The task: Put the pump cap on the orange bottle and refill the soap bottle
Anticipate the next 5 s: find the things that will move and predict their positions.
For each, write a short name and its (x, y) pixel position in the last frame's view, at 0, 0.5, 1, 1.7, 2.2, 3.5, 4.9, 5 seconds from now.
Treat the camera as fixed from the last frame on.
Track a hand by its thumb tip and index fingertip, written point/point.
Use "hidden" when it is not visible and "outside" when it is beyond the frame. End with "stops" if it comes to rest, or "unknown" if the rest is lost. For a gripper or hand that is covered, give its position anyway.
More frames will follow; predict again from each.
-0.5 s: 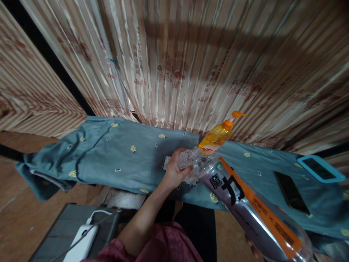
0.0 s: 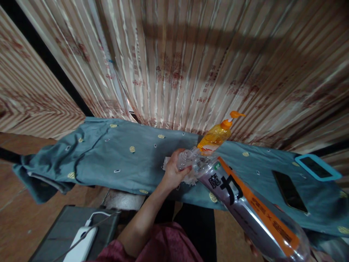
large clear drink bottle with orange and silver label: hidden (248, 210) (246, 210) (246, 207) (242, 203) (248, 206) stops
left hand: (191, 168)/(185, 151) (189, 167)/(184, 151) (189, 166)/(184, 150) (192, 165)/(184, 147) (192, 163)/(188, 151) (182, 260)/outside (192, 165)/(189, 152) (192, 165)/(189, 152)

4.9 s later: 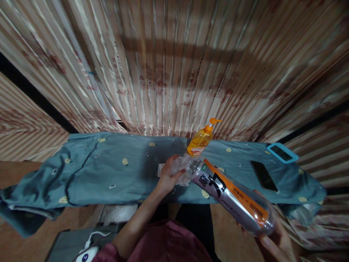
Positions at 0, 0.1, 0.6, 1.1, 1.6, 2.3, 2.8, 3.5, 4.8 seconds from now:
right hand: (257, 224)/(255, 198) (259, 224)/(255, 197) (258, 226)/(256, 199) (256, 226)/(254, 199) (260, 225)/(256, 198) (258, 225)/(257, 199) (257, 227)/(256, 199) (255, 228)/(256, 200) (253, 233)/(259, 203)

